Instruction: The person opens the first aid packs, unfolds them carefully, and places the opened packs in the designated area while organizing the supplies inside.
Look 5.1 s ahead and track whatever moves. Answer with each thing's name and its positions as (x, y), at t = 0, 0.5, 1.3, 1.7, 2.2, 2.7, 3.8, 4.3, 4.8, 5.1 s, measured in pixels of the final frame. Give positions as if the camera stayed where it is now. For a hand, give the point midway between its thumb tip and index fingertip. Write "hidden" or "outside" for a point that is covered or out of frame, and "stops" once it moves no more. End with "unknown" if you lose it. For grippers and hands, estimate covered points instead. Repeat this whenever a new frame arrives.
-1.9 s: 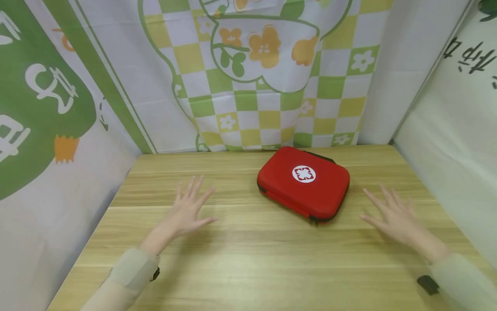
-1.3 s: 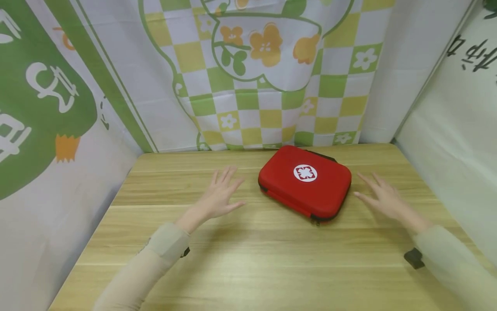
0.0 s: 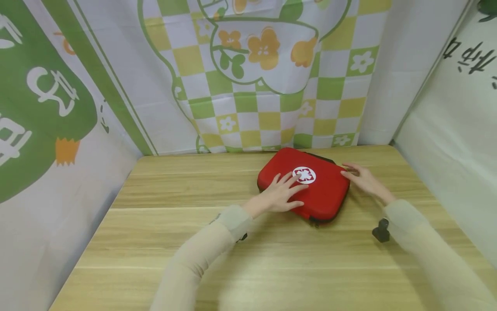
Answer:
red first aid case: (304, 183) (302, 184) (279, 195) (271, 200) (265, 204) (265, 204) (266, 201) stops
left hand: (308, 194) (305, 199) (280, 212) (271, 218) (264, 223) (264, 222) (271, 219) (273, 218) unknown
right hand: (345, 167) (343, 169) (320, 181) (313, 186) (308, 190) (305, 204) (290, 251) (289, 249) stops

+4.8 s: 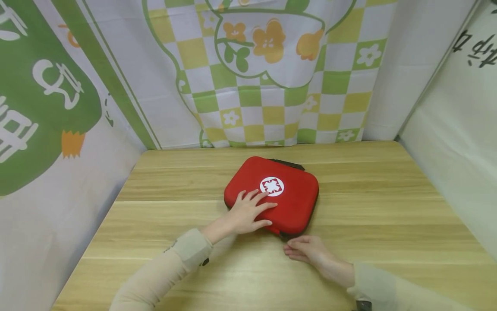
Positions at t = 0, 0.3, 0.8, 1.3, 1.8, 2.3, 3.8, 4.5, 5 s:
red first aid case: (271, 195) (271, 195) (271, 195) (271, 195) (272, 195) (271, 195) (271, 195) (260, 199) (254, 204)
right hand: (291, 242) (289, 243) (287, 242) (288, 245) (294, 243) (311, 234) (322, 187) (314, 205) (306, 226)

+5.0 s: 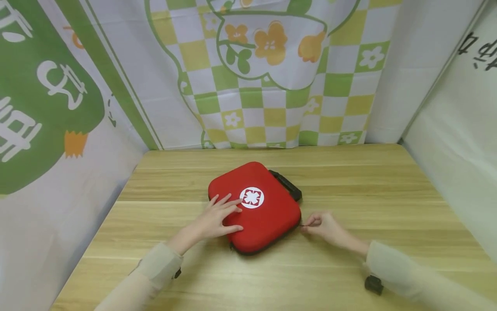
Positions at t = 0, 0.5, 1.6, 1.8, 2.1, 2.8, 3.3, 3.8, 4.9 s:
left hand: (245, 219) (241, 212) (258, 205) stops
right hand: (306, 229) (299, 246) (302, 251) (307, 247) (311, 238) (310, 221) (310, 206) (306, 192) (311, 209)

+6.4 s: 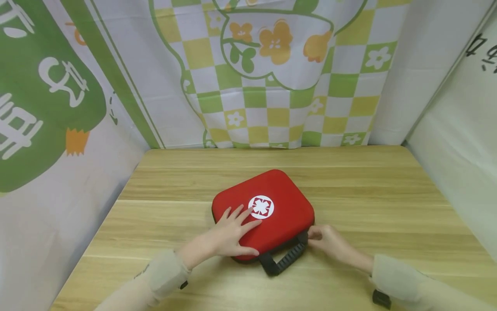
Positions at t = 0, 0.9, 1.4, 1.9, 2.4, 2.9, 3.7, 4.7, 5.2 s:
red first aid case: (262, 215) (262, 208) (262, 206) (262, 206) (262, 205) (265, 207) (263, 205) (258, 212) (257, 212)
left hand: (262, 234) (248, 234) unknown
right hand: (308, 241) (314, 237) (318, 229) (317, 208) (317, 210) (320, 227) (319, 219) (308, 244) (305, 244)

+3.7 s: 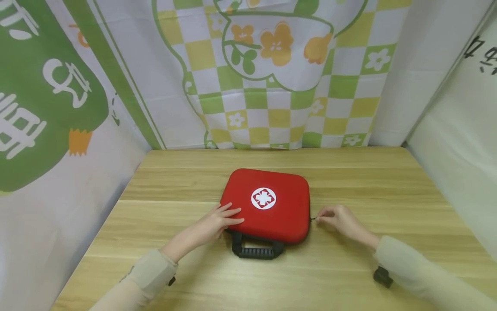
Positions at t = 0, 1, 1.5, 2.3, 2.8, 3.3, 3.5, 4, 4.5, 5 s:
red first aid case: (264, 206) (259, 212) (258, 212) (262, 207) (265, 200) stops
left hand: (239, 223) (291, 238) (291, 238) (279, 240) (267, 232) (260, 228) (257, 226) (253, 226) (237, 225) (226, 224)
right hand: (319, 219) (309, 244) (306, 243) (322, 216) (317, 204) (317, 212) (316, 217) (317, 222) (312, 212) (287, 218)

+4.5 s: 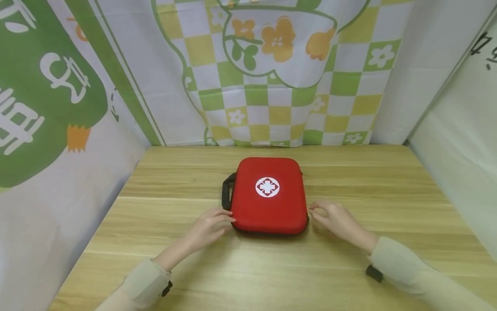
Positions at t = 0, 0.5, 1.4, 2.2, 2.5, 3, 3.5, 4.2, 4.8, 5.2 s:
red first aid case: (269, 195) (267, 195) (268, 196) (269, 196) (269, 195) (269, 194) (272, 191) (280, 188) (298, 188) (306, 190)
left hand: (236, 223) (225, 222) (232, 222) (233, 220) (234, 219) stops
right hand: (312, 211) (286, 217) (274, 225) (271, 223) (271, 223) (272, 221) (279, 215) (310, 201) (348, 190) (377, 186)

